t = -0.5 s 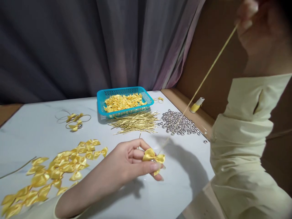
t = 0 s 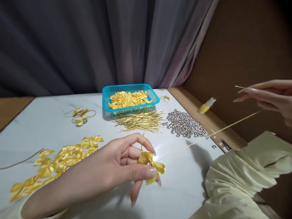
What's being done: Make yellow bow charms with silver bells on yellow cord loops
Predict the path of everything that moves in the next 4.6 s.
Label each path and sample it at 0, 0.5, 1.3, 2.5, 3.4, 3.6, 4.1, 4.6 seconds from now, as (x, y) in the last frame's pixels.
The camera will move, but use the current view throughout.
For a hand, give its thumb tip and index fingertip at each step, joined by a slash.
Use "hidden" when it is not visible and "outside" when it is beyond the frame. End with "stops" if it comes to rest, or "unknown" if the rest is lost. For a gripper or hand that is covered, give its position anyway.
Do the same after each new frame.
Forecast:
yellow satin bow: (151, 164) (149, 168) (152, 169) (155, 175) (154, 165) (154, 165) (155, 168) (154, 177)
small silver bell: (149, 164) (148, 168) (150, 168) (150, 173) (149, 175) (148, 175) (145, 177) (142, 176)
sewing needle: hidden (175, 143) (159, 160) (158, 165) (158, 157) (158, 157) (159, 155) (160, 160)
thin yellow thread: (221, 130) (182, 153) (160, 163) hidden hidden hidden hidden hidden
left hand: (159, 170)/(154, 161) (153, 180)/(142, 165) (161, 176)/(145, 170) (159, 180)/(150, 172) (157, 184)/(151, 169) (156, 175)/(152, 167) (158, 160)/(151, 169) (158, 161)/(147, 177)

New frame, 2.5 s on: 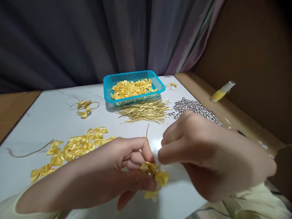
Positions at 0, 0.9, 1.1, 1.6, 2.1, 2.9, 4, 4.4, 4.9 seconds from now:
yellow satin bow: (155, 177) (153, 167) (153, 166) (154, 169) (153, 180) (145, 182) (132, 173) (132, 181) (130, 178)
small silver bell: (150, 173) (147, 178) (146, 179) (142, 180) (139, 180) (133, 180) hidden hidden hidden
sewing needle: (158, 167) (159, 158) (159, 158) (160, 155) (161, 160) hidden hidden (149, 155) (146, 158)
left hand: (160, 183)/(149, 173) (157, 191)/(149, 171) (156, 179)/(150, 169) (159, 160)/(150, 170) (159, 161)/(145, 179) (157, 162)/(153, 177) (141, 155)/(128, 171) (140, 162)/(127, 183) (138, 152)/(128, 177)
right hand: (182, 158)/(193, 164) (182, 147)/(198, 155) (183, 148)/(200, 153) (173, 141)/(198, 158) (179, 147)/(192, 166) (177, 156)/(170, 183) (154, 154)/(157, 166) (163, 150)/(164, 170) (149, 147)/(157, 166)

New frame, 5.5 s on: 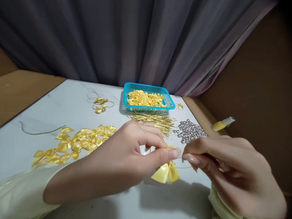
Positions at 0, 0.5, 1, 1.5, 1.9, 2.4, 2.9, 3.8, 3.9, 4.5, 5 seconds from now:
yellow satin bow: (167, 170) (168, 156) (170, 137) (170, 143) (169, 145) (169, 143) (170, 142) (172, 136) (173, 133) (170, 97) (170, 96)
small silver bell: hidden hidden hidden (155, 147) (150, 155) (150, 170) (133, 196) (131, 188) (135, 182) hidden hidden
thin yellow thread: (183, 168) (198, 152) hidden hidden (162, 213) hidden (150, 180) (144, 171) (145, 167) (130, 159) (144, 157)
left hand: (176, 153)/(166, 172) (176, 138)/(169, 157) (173, 124)/(169, 140) (174, 125)/(172, 145) (168, 126)/(168, 149) (168, 127)/(165, 147) (167, 123)/(163, 146) (172, 121)/(175, 133) (172, 116)/(178, 127) (171, 79)/(180, 99) unknown
right hand: (190, 154)/(192, 169) (201, 155)/(189, 144) unknown

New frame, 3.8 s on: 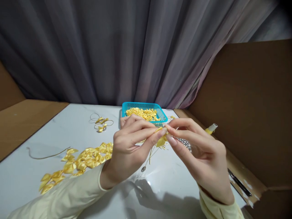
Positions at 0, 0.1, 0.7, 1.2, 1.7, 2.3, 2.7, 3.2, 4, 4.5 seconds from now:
yellow satin bow: (162, 139) (162, 137) (158, 120) (158, 120) (160, 124) (167, 132) (177, 138) (181, 116) (172, 107) (165, 104)
small silver bell: (143, 169) (145, 166) (135, 163) (137, 164) (156, 161) (164, 167) (162, 183) (175, 180) (161, 126) (160, 110)
thin yellow thread: (149, 158) (149, 156) (141, 153) (149, 150) (157, 156) (167, 163) (175, 174) (176, 159) (155, 164) hidden
left hand: (162, 131)/(163, 138) (162, 129)/(165, 134) (158, 112)/(163, 120) (155, 110)/(160, 125) (158, 114)/(163, 121) (165, 128)/(169, 134) (173, 130)/(172, 139) (174, 109)/(173, 120) (166, 101)/(165, 113) (160, 99)/(159, 112)
right hand: (171, 142)/(164, 133) (171, 141)/(163, 132) (156, 134)/(150, 131) (153, 129)/(148, 128) (154, 130)/(154, 138) (162, 140)/(158, 148) (171, 145)/(169, 158) (167, 149)/(166, 159) (150, 178)/(153, 184) (162, 181)/(164, 188)

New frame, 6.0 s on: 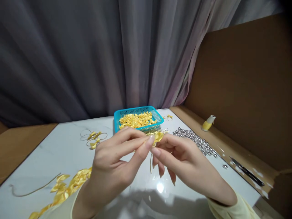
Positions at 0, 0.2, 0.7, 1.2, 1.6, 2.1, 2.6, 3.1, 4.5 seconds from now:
yellow satin bow: (156, 137) (159, 137) (149, 129) (151, 132) (152, 135) (151, 137) (152, 142) (150, 144) (157, 140)
small silver bell: hidden (157, 150) (155, 168) (160, 162) (149, 162) (141, 164) (138, 162) (150, 148) (158, 150)
thin yellow thread: hidden hidden (150, 158) (143, 165) (147, 152) (161, 168) (164, 143) hidden hidden
left hand: (149, 145)/(154, 155) (148, 145)/(155, 149) (141, 132)/(139, 148) (142, 135)/(144, 150) (144, 131)/(140, 153) (147, 132)/(148, 153) (144, 137)/(148, 156) (147, 140)/(150, 162) (148, 142)/(160, 150)
right hand: (151, 150)/(156, 162) (152, 156)/(163, 165) (146, 178)/(163, 186) (156, 172)/(156, 180) (147, 159)/(138, 148) (156, 146)/(159, 154) (149, 148)/(155, 155) (143, 149)/(150, 156) (159, 147)/(159, 158)

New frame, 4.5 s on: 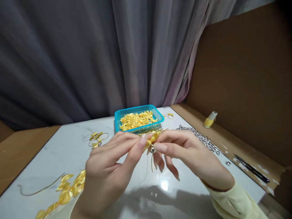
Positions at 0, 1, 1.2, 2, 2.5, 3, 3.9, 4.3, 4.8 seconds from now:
yellow satin bow: (152, 139) (152, 141) (152, 140) (154, 147) (154, 142) (156, 147) (157, 142) (158, 142) (162, 157)
thin yellow thread: hidden hidden hidden hidden (176, 159) (180, 163) (163, 166) (165, 161) (169, 176)
left hand: (143, 141)/(155, 149) (145, 138)/(148, 155) (145, 137)/(148, 156) (149, 137)/(155, 149) (156, 146)/(157, 141) (157, 152)/(158, 145) (157, 146)/(157, 150) (154, 140)/(157, 152) (161, 151)/(158, 160)
right hand: (153, 146)/(155, 157) (159, 144)/(153, 130) (152, 168)/(150, 163) (149, 148)/(157, 155) (166, 134)/(162, 142) (179, 148)/(170, 152) (172, 147)/(163, 153) (169, 127)/(160, 141) (172, 151)/(158, 150)

